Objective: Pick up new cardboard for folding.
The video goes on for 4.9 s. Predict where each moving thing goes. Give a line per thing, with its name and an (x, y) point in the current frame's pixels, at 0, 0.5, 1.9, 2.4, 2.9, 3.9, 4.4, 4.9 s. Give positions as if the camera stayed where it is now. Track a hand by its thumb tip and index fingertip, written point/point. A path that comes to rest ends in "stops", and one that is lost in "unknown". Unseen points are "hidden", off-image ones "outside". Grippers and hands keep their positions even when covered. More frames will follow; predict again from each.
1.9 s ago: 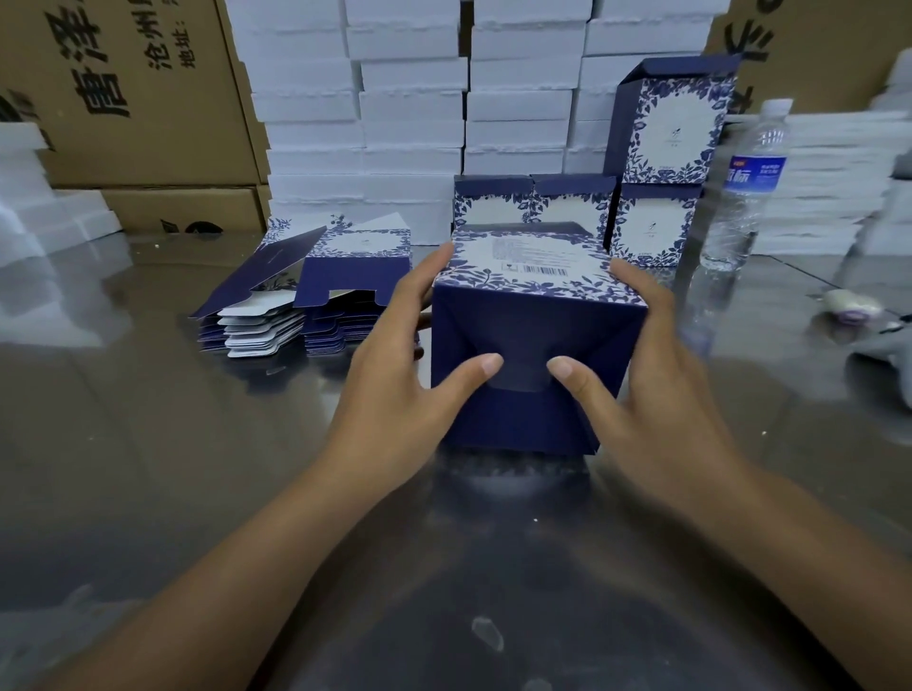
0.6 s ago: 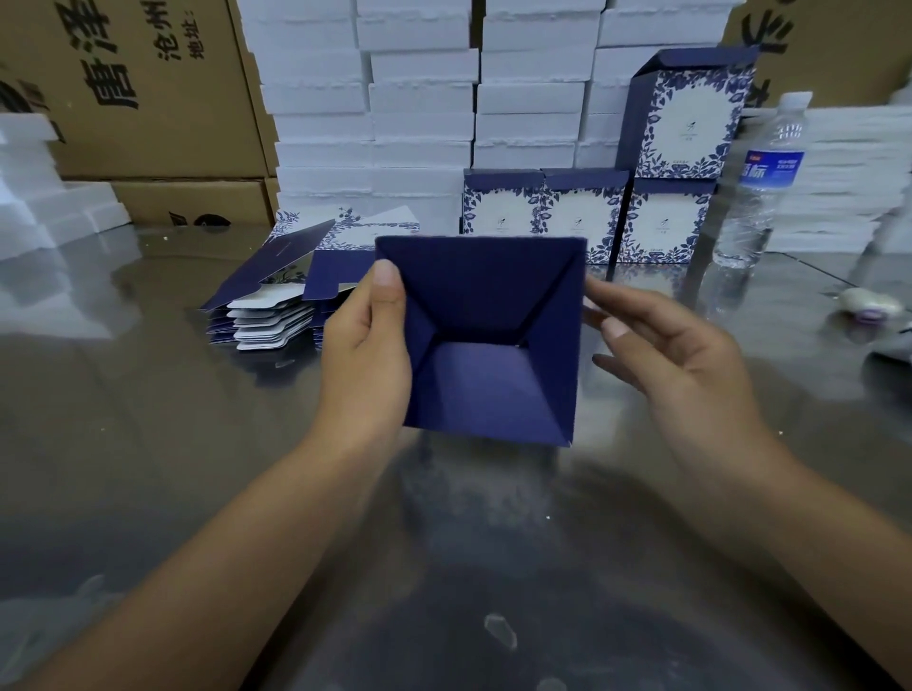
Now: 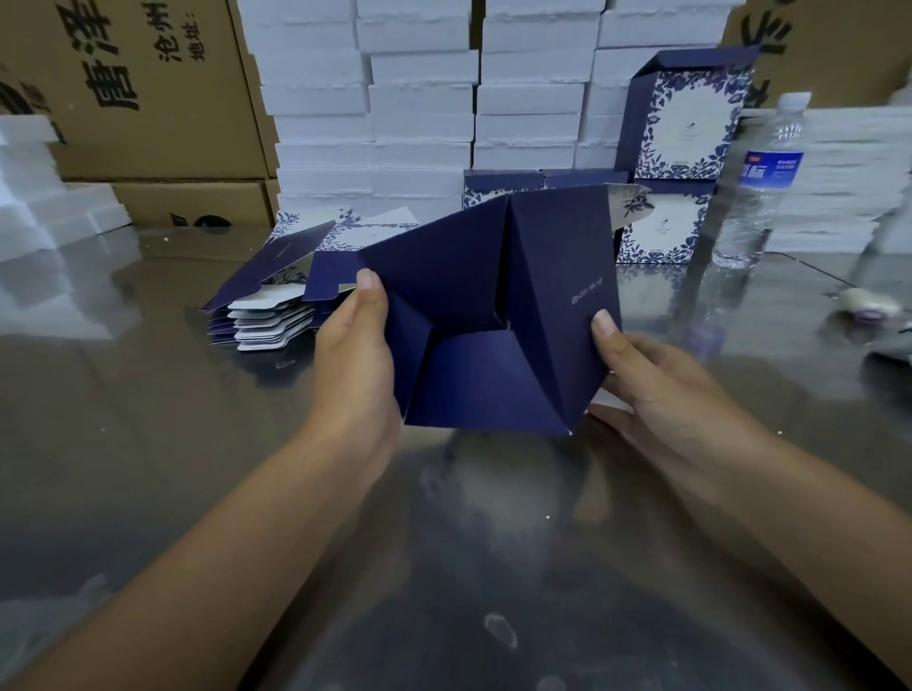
navy floral cardboard box: (502, 311) (501, 294) (566, 302) (557, 293) (531, 275) (533, 367) (518, 373) (512, 378)
left hand: (371, 271)/(432, 273) (371, 290)/(427, 287) (549, 402)/(496, 222) (538, 411)/(514, 241) (529, 406)/(487, 216) (512, 311)/(532, 300) (470, 282)/(480, 321) (421, 267)/(439, 289)
right hand: (590, 319)/(550, 340) (646, 297)/(634, 303) unknown

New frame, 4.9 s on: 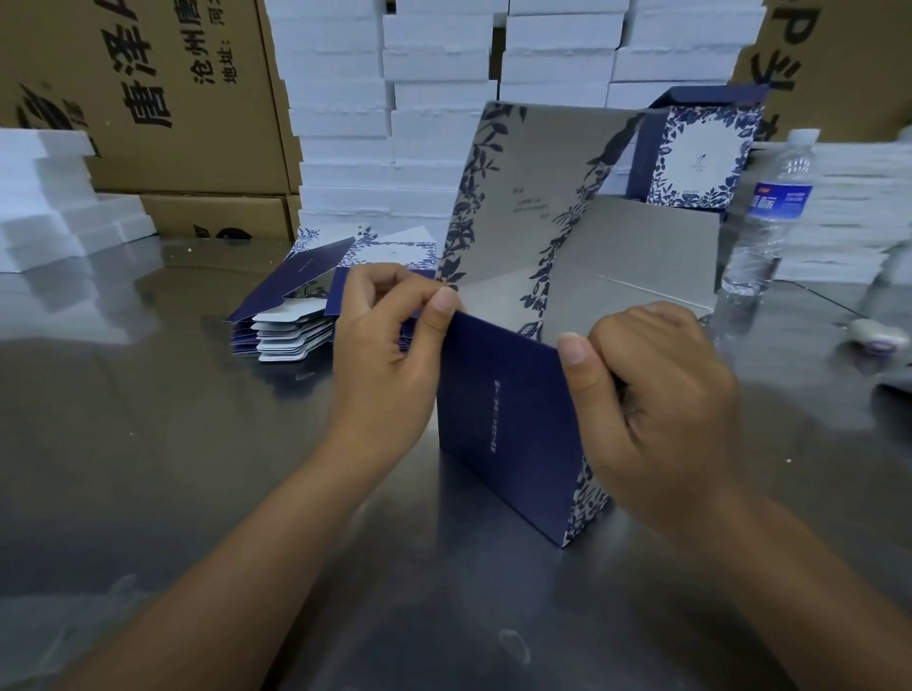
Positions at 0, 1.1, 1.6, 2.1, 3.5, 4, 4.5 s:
navy floral cardboard box: (530, 399) (525, 403) (530, 401) (543, 426) (562, 452) (578, 465) (600, 486)
left hand: (445, 290)/(461, 311) (390, 271)/(428, 282) (404, 272)/(441, 276) (414, 302)/(457, 221) unknown
right hand: (584, 316)/(600, 388) (696, 261)/(646, 277) unknown

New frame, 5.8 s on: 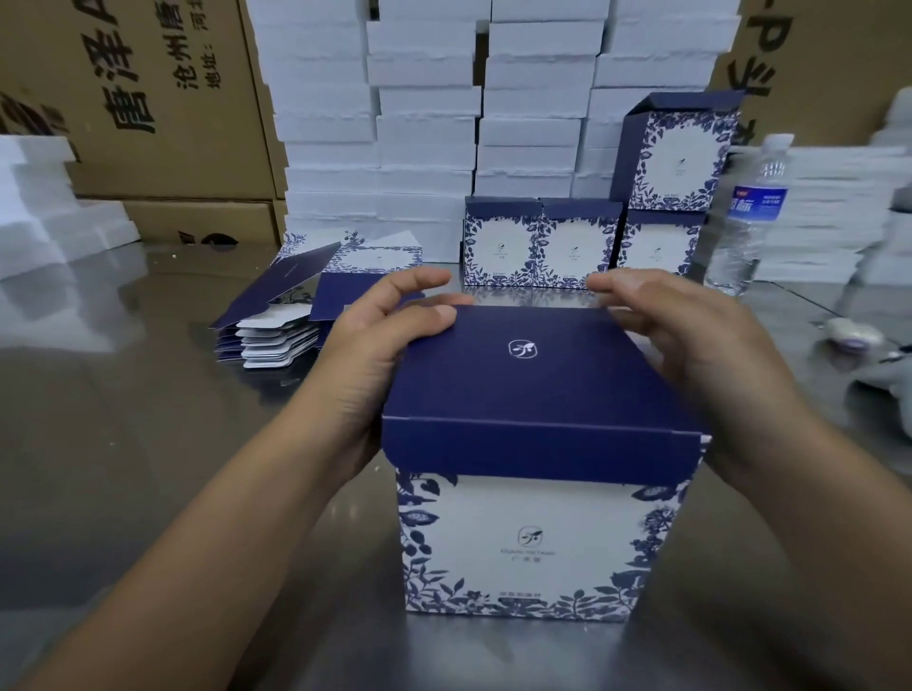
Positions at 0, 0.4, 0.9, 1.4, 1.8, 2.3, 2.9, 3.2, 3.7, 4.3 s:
navy floral cardboard box: (539, 453) (538, 455) (537, 457) (537, 456) (531, 457) (537, 455) (542, 459) (543, 456) (574, 442) (514, 370)
left hand: (450, 309)/(454, 278) (460, 322)/(477, 280) (506, 315)/(512, 313) (516, 303)/(513, 319) (478, 296)/(456, 327) (469, 284)/(449, 318) (445, 279)/(444, 308) (443, 273)/(418, 311) (456, 284)/(477, 300) (495, 312)/(476, 282)
right hand: (590, 279)/(574, 291) (509, 288)/(514, 308) (508, 298)/(524, 319) (513, 302)/(513, 313) (523, 294)/(527, 311) (535, 293)/(535, 318) (585, 279)/(580, 342) (593, 275)/(611, 333) (626, 275)/(634, 314) (627, 267)/(594, 283)

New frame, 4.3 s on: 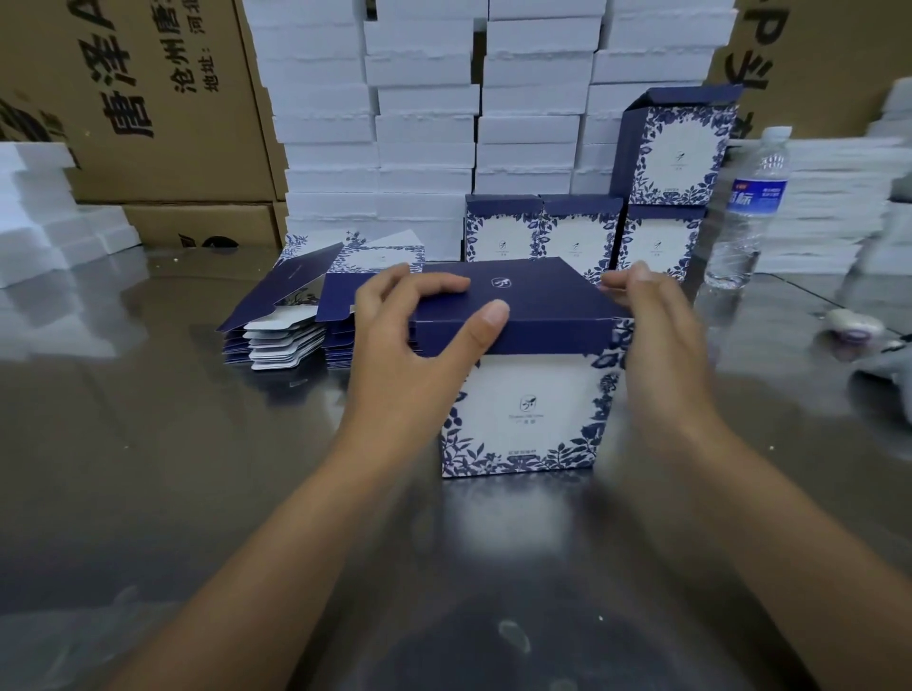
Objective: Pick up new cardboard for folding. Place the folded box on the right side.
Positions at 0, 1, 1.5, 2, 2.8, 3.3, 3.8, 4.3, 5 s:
navy floral cardboard box: (524, 368) (509, 365) (510, 368) (514, 361) (514, 356) (531, 349) (552, 340) (622, 205) (594, 168)
left hand: (507, 311)/(486, 282) (501, 312)/(506, 305) (480, 311)/(476, 316) (457, 302)/(460, 306) (439, 295)/(449, 280) (497, 318)/(488, 278) (557, 378)/(535, 285) (491, 360)/(487, 397) unknown
right hand: (633, 264)/(600, 280) (517, 314)/(520, 307) (531, 313)/(546, 310) (558, 305)/(553, 298) (610, 286)/(591, 291) (498, 366)/(544, 283) (500, 373)/(590, 267) (583, 219)/(681, 129) unknown

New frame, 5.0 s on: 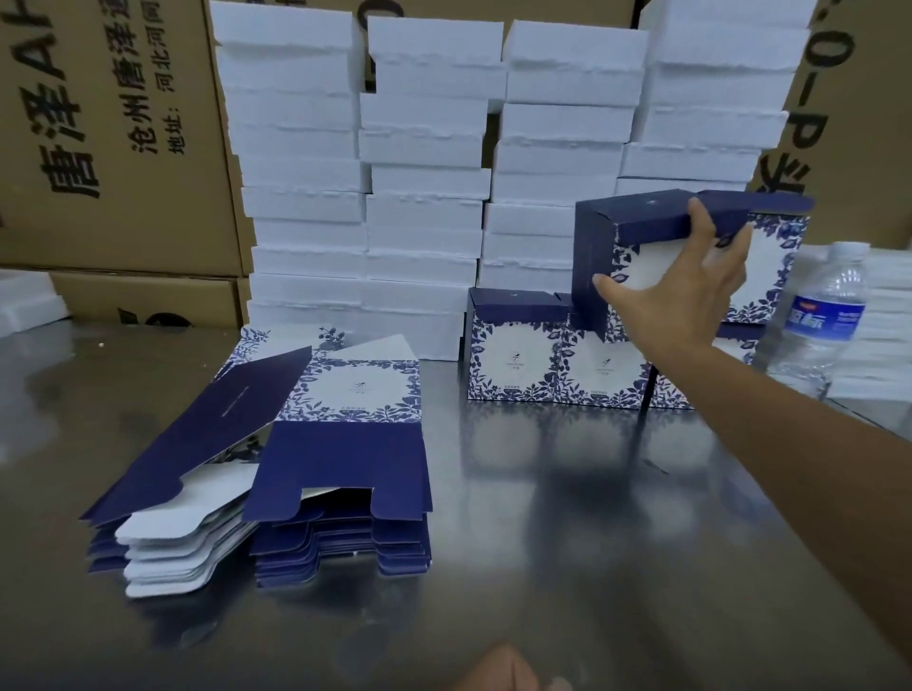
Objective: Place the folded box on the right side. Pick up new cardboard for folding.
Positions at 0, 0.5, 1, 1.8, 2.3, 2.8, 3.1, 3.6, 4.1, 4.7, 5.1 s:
navy floral cardboard box: (655, 287) (623, 255) stops
flat navy floral box blank: (289, 413) (289, 413) (289, 413) (468, 449) (618, 479) (567, 553) (568, 560) (566, 592) (609, 634) (603, 672) outside

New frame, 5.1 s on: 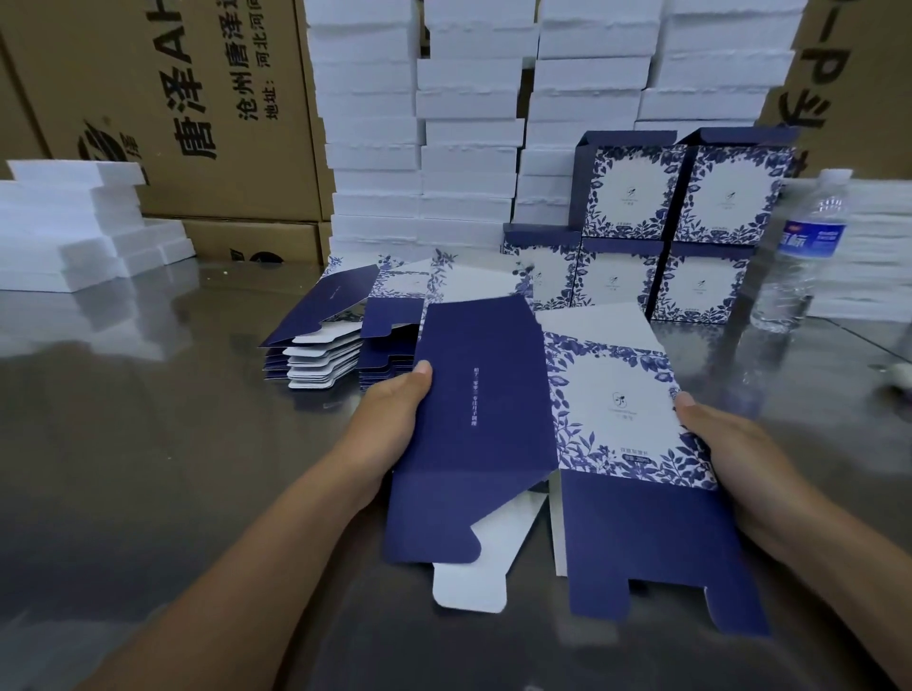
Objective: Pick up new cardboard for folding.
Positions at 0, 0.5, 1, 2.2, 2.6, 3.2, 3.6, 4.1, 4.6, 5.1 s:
flat navy floral box blank: (551, 425) (566, 451) (564, 474) (533, 412) (576, 393) (559, 461) (576, 483) (572, 465) (559, 451) (557, 433)
left hand: (429, 358)/(461, 386) (445, 362)/(475, 394) (444, 370)/(473, 403) (407, 323)/(456, 341) (469, 336)/(518, 369) (467, 381)/(466, 380) (432, 349)/(444, 391) (421, 354)/(437, 393) (422, 357)/(420, 402) (416, 348)/(432, 388)
right hand: (664, 393)/(629, 416) (681, 386)/(650, 409) (686, 383)/(657, 407) (637, 405)/(626, 399) unknown

